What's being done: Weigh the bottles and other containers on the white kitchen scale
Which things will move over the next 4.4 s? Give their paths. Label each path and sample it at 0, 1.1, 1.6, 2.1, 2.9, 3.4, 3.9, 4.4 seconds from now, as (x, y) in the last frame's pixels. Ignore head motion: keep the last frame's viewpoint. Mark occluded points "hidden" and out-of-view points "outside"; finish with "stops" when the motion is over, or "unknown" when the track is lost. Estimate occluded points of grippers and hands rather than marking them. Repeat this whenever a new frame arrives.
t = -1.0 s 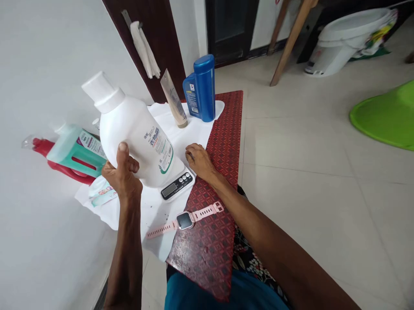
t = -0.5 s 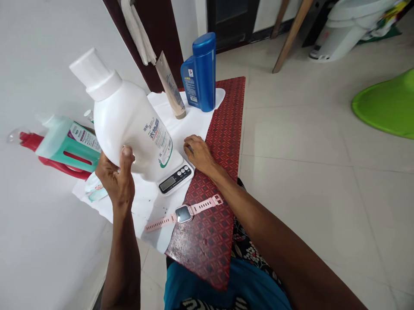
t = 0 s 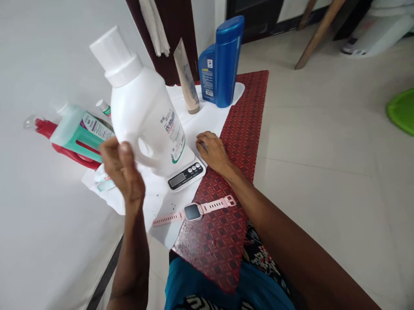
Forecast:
large white detergent bottle: (146, 114) (115, 122) (112, 118) stops
beige squeeze tube: (187, 77) (187, 77) (187, 77) (180, 77) (149, 127) (156, 125) (118, 149) (118, 142)

